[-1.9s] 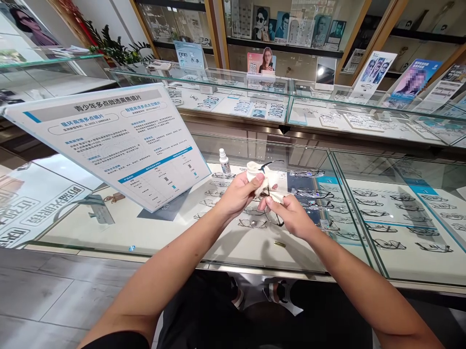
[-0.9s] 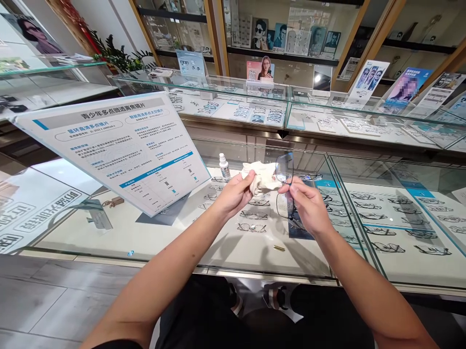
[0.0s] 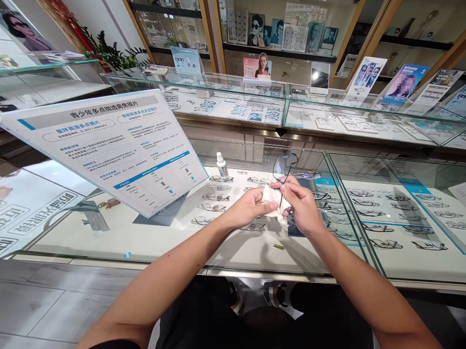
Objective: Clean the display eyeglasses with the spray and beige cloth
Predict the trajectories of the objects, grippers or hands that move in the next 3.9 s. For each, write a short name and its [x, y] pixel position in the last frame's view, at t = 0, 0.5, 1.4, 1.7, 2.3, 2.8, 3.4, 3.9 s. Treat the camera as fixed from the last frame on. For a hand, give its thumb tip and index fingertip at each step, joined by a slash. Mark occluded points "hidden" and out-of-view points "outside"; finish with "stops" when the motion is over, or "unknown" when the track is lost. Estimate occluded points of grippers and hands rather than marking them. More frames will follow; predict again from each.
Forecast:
blue and black eyeglasses: [281, 184] [280, 187] [282, 182] [286, 179] [262, 209] [257, 214] [266, 197] [266, 202]
beige cleaning cloth: [272, 201] [273, 201] [274, 199] [268, 187] [254, 202] [257, 203] [258, 180] [261, 184]
left hand: [282, 205]/[283, 205] [274, 189]/[279, 209] [284, 204]/[284, 200] [271, 181]/[278, 195] [260, 184]/[269, 195] [262, 197]/[264, 204] [264, 180]/[262, 186] [268, 190]/[271, 192]
right hand: [279, 188]/[270, 191] [279, 189]/[279, 193] [282, 184]/[282, 190] [286, 182]/[286, 187] [277, 206]/[265, 208] [269, 216]/[258, 215] [268, 197]/[266, 200] [267, 197]/[265, 205]

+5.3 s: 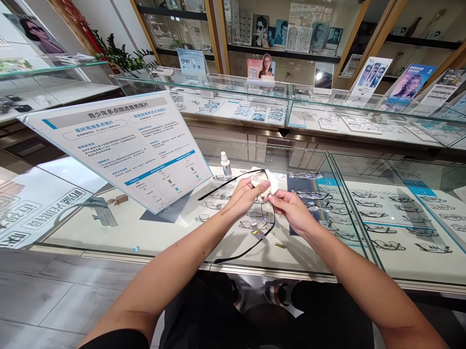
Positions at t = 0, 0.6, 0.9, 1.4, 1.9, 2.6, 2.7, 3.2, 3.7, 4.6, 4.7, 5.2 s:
blue and black eyeglasses: [267, 199] [268, 201] [271, 199] [270, 198] [282, 183] [281, 185] [280, 185] [278, 185] [282, 181] [295, 174] [296, 173] [305, 170]
beige cleaning cloth: [265, 184] [261, 183] [261, 186] [263, 183] [274, 195] [282, 204] [281, 205] [278, 202] [276, 193] [247, 169] [250, 176] [251, 179]
left hand: [273, 182]/[266, 190] [270, 180]/[265, 187] [268, 180]/[261, 188] [265, 175]/[269, 185] [275, 188]/[275, 195] [289, 204]/[282, 201] [290, 206]/[283, 201] [285, 194]/[280, 196] [286, 195]/[278, 197] [253, 172]/[249, 178] [254, 177]/[251, 175] [270, 182]/[269, 182]
right hand: [268, 195]/[267, 204] [268, 197]/[267, 205] [270, 194]/[268, 202] [269, 194]/[266, 201] [286, 180]/[282, 184] [282, 183]/[278, 188] [282, 183]/[278, 188] [281, 183]/[278, 188] [285, 179]/[282, 184] [298, 172]/[294, 176] [299, 172]/[295, 174] [308, 169]/[305, 169]

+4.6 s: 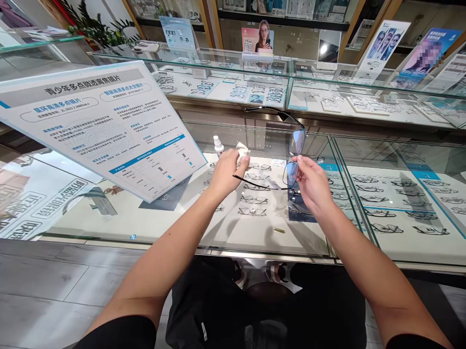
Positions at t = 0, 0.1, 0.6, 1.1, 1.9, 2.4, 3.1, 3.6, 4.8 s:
blue and black eyeglasses: [294, 158] [295, 158] [304, 153] [291, 157] [291, 161] [281, 151] [278, 155] [268, 138] [295, 8]
beige cleaning cloth: [242, 154] [246, 161] [240, 165] stops
left hand: [248, 157]/[245, 164] [251, 163]/[248, 161] [267, 167]/[266, 168] [255, 153]/[254, 159] [275, 179]/[277, 179] [261, 165]/[261, 166] [246, 150]/[245, 153] [231, 136]/[233, 138] outside
right hand: [297, 156]/[293, 160] [298, 156]/[295, 159] [308, 152]/[305, 152] [296, 158]/[293, 157] [296, 156]/[293, 159] [309, 151]/[304, 152] [313, 149]/[307, 145] [307, 137]/[302, 138] [383, 16]/outside

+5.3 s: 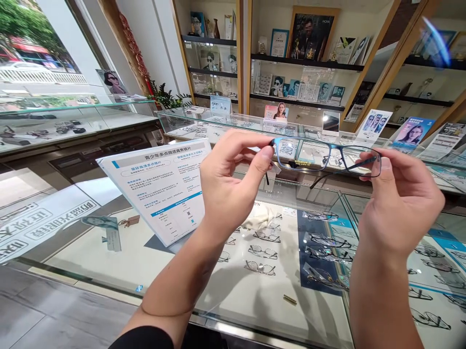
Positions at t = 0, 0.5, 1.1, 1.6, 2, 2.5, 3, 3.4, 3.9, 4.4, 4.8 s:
blue and black eyeglasses: [330, 155] [331, 155] [329, 155] [330, 154] [330, 154] [334, 154] [342, 161] [325, 189] [309, 207] [305, 209] [304, 210]
left hand: [277, 151]/[277, 146] [276, 150]/[277, 143] [275, 149]/[274, 141] [279, 150]/[275, 145] [277, 150]/[276, 142] [277, 151]/[275, 143] [281, 158]/[285, 151] [282, 193]/[283, 184] [282, 209]/[281, 204] [280, 208]/[280, 204] [279, 206]/[280, 204]
right hand: [377, 159]/[381, 150] [382, 159]/[385, 149] [392, 161]/[397, 152] [398, 162]/[404, 152] [396, 162]/[401, 150] [390, 161]/[393, 150] [393, 159]/[393, 154] [359, 188]/[354, 182] [339, 207]/[328, 204] [333, 206]/[322, 207] [331, 208]/[320, 208]

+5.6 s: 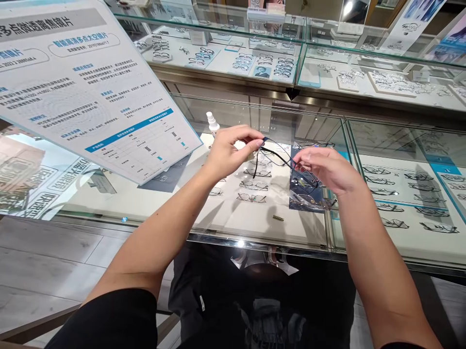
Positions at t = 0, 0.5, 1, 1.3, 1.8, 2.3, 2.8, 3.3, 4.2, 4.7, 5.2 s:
blue and black eyeglasses: [288, 163] [289, 169] [287, 163] [283, 162] [282, 153] [276, 152] [316, 141] [324, 156] [309, 145] stops
black eyeglasses with plastic temple sleeve: [314, 145] [314, 145] [314, 145] [314, 145] [314, 145] [314, 145] [314, 145] [314, 145] [281, 129] [269, 146] [276, 156]
left hand: [267, 142]/[263, 145] [271, 146]/[267, 147] [270, 150]/[269, 144] [274, 155]/[275, 146] [285, 160]/[283, 165] [280, 155]/[271, 160] [306, 143]/[301, 143] [321, 153]/[316, 151] [289, 132]/[281, 134] [266, 149]/[263, 153] [272, 157]/[270, 161]
right hand: [297, 158]/[295, 161] [291, 170]/[291, 173] [292, 165]/[291, 166] [286, 165]/[284, 165] [284, 157]/[281, 159] [277, 164]/[274, 158] [268, 176]/[279, 194] [270, 167]/[276, 184] [288, 160]/[302, 178] [287, 160]/[288, 182] [278, 166]/[279, 168]

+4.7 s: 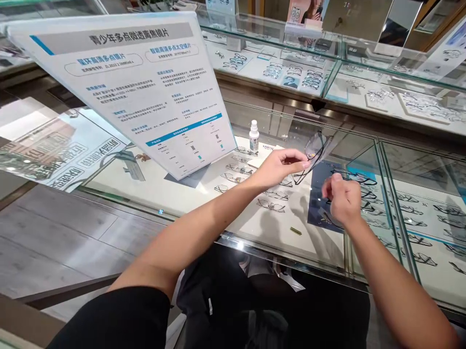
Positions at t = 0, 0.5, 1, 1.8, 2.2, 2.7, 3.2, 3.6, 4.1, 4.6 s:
black eyeglasses with plastic temple sleeve: [309, 160] [311, 169] [302, 162] [310, 174] [301, 158] [294, 147] [309, 168] [311, 168] [316, 167] [321, 164]
left hand: [316, 164]/[306, 166] [318, 173]/[310, 175] [310, 166]/[300, 169] [318, 181]/[309, 182] [310, 163]/[301, 164] [305, 154]/[293, 156] [319, 175]/[310, 177] [322, 179]/[313, 182] [288, 133]/[269, 102] [276, 137]/[254, 112]
right hand: [329, 177]/[323, 198] [316, 181]/[316, 183] [349, 166]/[346, 164] [320, 176]/[324, 169] [332, 172]/[346, 154] [337, 168]/[352, 154] [309, 183]/[309, 166] [310, 181]/[307, 174] [316, 178]/[313, 171] [319, 176]/[317, 170]

